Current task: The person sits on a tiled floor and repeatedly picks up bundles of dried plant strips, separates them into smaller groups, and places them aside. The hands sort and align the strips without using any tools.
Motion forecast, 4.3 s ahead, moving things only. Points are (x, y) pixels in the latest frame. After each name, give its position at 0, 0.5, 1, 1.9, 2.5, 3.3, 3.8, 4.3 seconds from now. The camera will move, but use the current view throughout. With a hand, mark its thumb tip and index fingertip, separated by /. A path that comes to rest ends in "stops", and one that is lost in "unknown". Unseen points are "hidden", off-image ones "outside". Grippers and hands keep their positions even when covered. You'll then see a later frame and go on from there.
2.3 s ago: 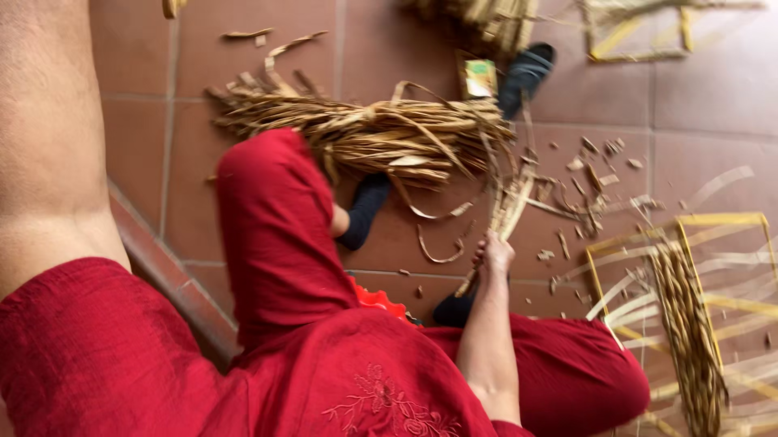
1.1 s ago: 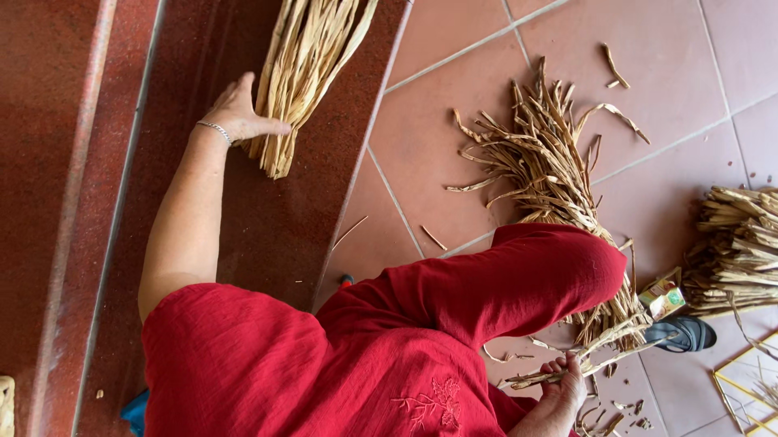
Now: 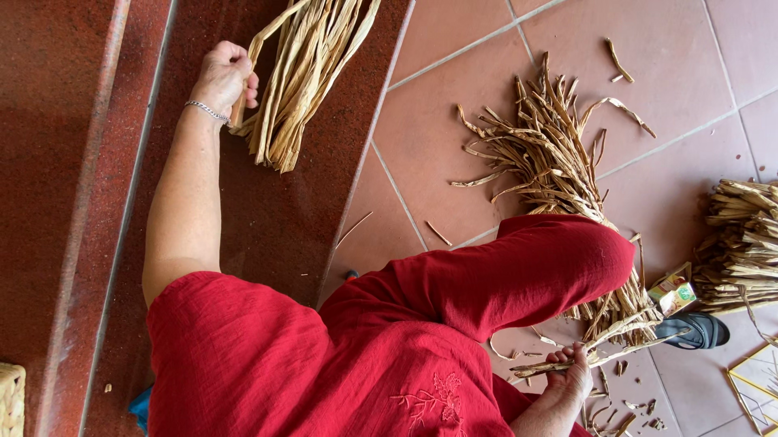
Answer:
small bunch of pale dried strips: (598, 347) (604, 359) (618, 389) (577, 372) (578, 357) (590, 353) (607, 391) hidden
single wide dried strip: (270, 30) (313, 70) (398, 137) (595, 369) (595, 370) hidden hidden hidden
left hand: (251, 57)/(257, 60) (298, 91)/(299, 95) (431, 106)/(443, 97) (581, 369)/(590, 367) (554, 362)/(541, 360) (540, 355)/(535, 356) (606, 383)/(582, 382) unknown
right hand: (580, 337)/(577, 340) (590, 349)/(583, 347) (624, 370)/(616, 368) (613, 391)/(608, 369) (617, 395)/(613, 368) (619, 388)/(599, 351) (653, 410)/(643, 389) (641, 338)/(627, 322)

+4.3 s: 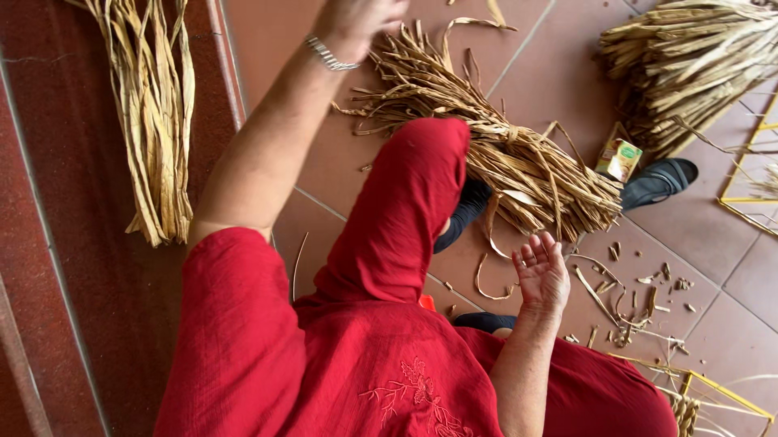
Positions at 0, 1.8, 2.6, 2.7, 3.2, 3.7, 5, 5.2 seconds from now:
large bundle of brown dried strips: (504, 143) (504, 143) (471, 131) (477, 124) (566, 167) (653, 243) (646, 253) (648, 260)
dried binding strip: hidden hidden (478, 123) (484, 119) (606, 215) hidden (654, 266) (667, 271)
right hand: (559, 244)/(544, 234) outside (666, 420)/(648, 402) (636, 399)/(632, 389) (598, 286)/(681, 284) (671, 268)/(674, 248) (743, 271)/(712, 240) (746, 276)/(706, 243)

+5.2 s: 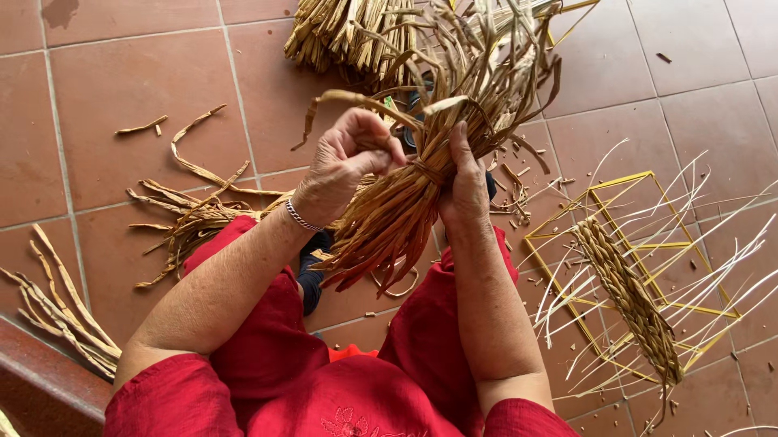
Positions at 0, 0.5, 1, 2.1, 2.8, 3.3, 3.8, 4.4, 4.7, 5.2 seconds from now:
large bundle of brown dried strips: (438, 164) (439, 167) (436, 162) (404, 148) (297, 137) (322, 143) (335, 141) (231, 107) (278, 141) (374, 218)
dried binding strip: (428, 171) (433, 183) (427, 183) hidden hidden hidden (354, 183) (479, 155) (485, 151) (496, 144)
left hand: (386, 153)/(386, 134) (394, 181)/(388, 162) (411, 187)/(407, 177) (412, 194)/(389, 138) (331, 150)/(324, 143) (351, 145)/(344, 134) (357, 153)/(354, 154) (242, 82)/(247, 80) (289, 121)/(294, 116) (349, 88)/(365, 98)
right hand: (466, 128)/(437, 127) (462, 133)/(443, 130) (461, 133)/(445, 132) (404, 162)/(399, 150) (321, 192)/(346, 180) (346, 183)/(356, 175) (427, 140)/(429, 143) (488, 173)/(520, 137) (377, 244)/(393, 142) (461, 274)/(378, 215)

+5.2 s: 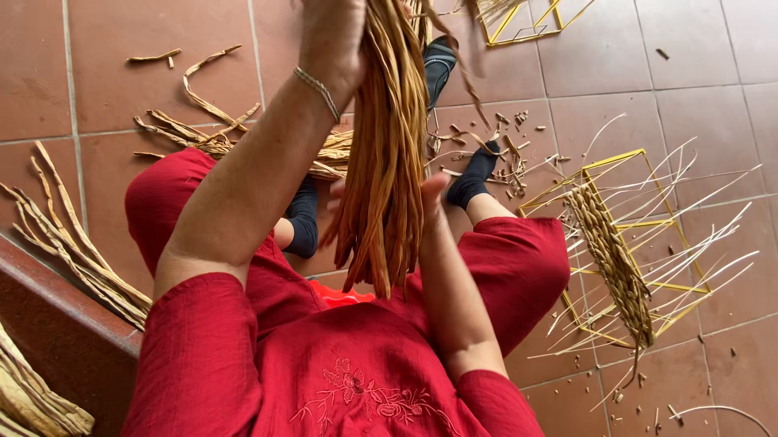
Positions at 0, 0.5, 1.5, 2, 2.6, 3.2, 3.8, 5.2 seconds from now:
large bundle of brown dried strips: (387, 109) (378, 93) (357, 128) (358, 129) (356, 121) (361, 136) stops
small bunch of thin dried strips: hidden hidden (333, 163) (326, 159) (339, 153) (303, 165) (319, 160) (347, 179)
left hand: outside outside (328, 193)/(318, 183) (320, 194)/(316, 186) (362, 174)/(351, 181) (315, 159)/(317, 167) (327, 155)/(329, 160) (365, 204)/(360, 202)
right hand: (459, 165)/(387, 121) (415, 178)/(351, 171) (383, 179)/(372, 181) (374, 177)/(364, 183) (362, 176)/(359, 181) (363, 182)/(386, 186) (358, 206)/(346, 210) (374, 186)/(376, 175)

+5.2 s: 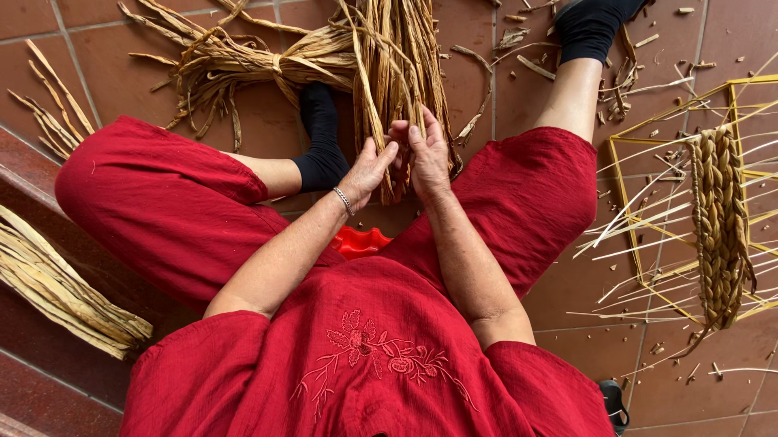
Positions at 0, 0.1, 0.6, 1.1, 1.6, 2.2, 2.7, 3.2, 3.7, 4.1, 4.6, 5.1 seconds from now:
large bundle of brown dried strips: (399, 61) (399, 61) (399, 61) (399, 61) (399, 61) (399, 61) (399, 61) (399, 61) (399, 61) (399, 61) (399, 61) (395, 34)
small bunch of thin dried strips: (379, 103) (384, 100) (348, 78) (232, 37) (311, 64) (363, 86) (177, 6) (120, 89) (85, 141) (70, 133) stops
left hand: (401, 138)/(397, 130) (401, 140)/(396, 132) (368, 122)/(367, 129) (259, 51)/(253, 33) (350, 96)/(349, 104) (382, 130)/(383, 149) outside outside (154, 172)/(164, 174) (165, 167)/(157, 169) (332, 95)/(316, 91) (412, 90)/(406, 97)
right hand: (413, 119)/(418, 98) (405, 120)/(409, 97) (356, 166)/(362, 134) (396, 138)/(394, 140) (377, 157)/(385, 157) (369, 153)/(379, 157) (415, 107)/(458, 72) (406, 83)/(451, 40) (404, 76)/(446, 31) (404, 77)/(450, 37) (410, 77)/(467, 48) (397, 90)/(431, 85)

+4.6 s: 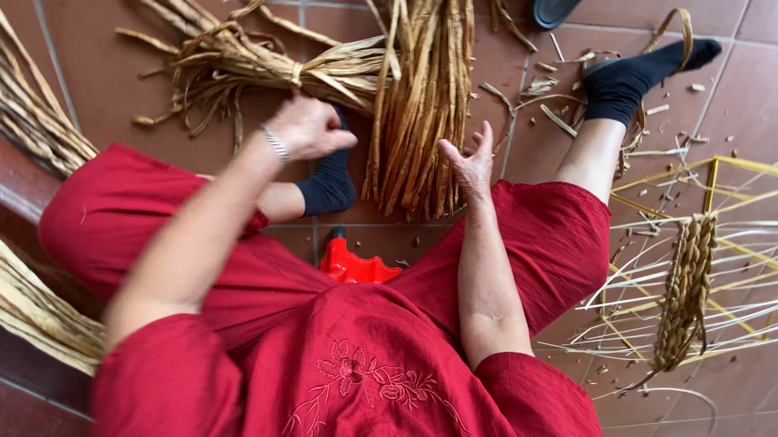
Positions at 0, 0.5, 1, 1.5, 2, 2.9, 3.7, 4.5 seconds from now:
large bundle of brown dried strips: (425, 85) (426, 97) (434, 104) (571, 153) (532, 122) (497, 122) (520, 141) (520, 141)
left hand: (357, 143)/(339, 131) (437, 151)/(424, 143) (453, 161)/(447, 136) (609, 163)/(603, 114) (544, 186)/(544, 166) (453, 184)/(457, 171) (450, 181)/(459, 171) (485, 188)/(476, 184)
right hand: (435, 134)/(491, 110) (422, 147)/(449, 136) (447, 138)/(429, 139) (619, 123)/(607, 113) (580, 198)/(585, 165) (557, 147)/(564, 134) (469, 254)/(487, 236) (516, 239)/(529, 243)

